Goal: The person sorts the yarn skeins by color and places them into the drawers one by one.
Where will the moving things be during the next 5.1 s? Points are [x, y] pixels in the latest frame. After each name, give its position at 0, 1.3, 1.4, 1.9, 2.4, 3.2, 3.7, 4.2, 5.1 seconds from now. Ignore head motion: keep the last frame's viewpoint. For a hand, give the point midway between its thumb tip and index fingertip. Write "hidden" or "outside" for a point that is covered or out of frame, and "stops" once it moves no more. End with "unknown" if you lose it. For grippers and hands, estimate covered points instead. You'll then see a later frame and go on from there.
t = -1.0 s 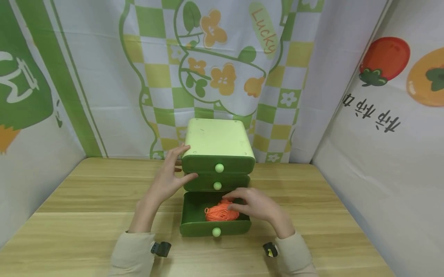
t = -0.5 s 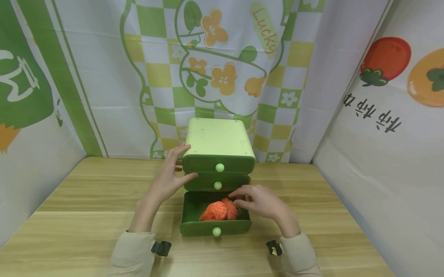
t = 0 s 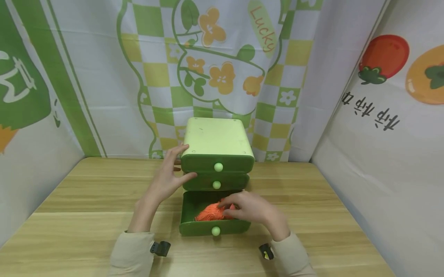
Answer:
orange yarn skein: [215, 212] [213, 211] [213, 211] [213, 211] [216, 208] [215, 200] [216, 195] hidden hidden
green drawer with round knob: [215, 218] [215, 218] [215, 218] [214, 218] [215, 215] [215, 208] [215, 203] [214, 199] [214, 198]
right hand: [215, 209] [205, 229] [205, 230] [207, 237] [210, 232] [209, 219] [209, 213] [211, 207] [212, 205]

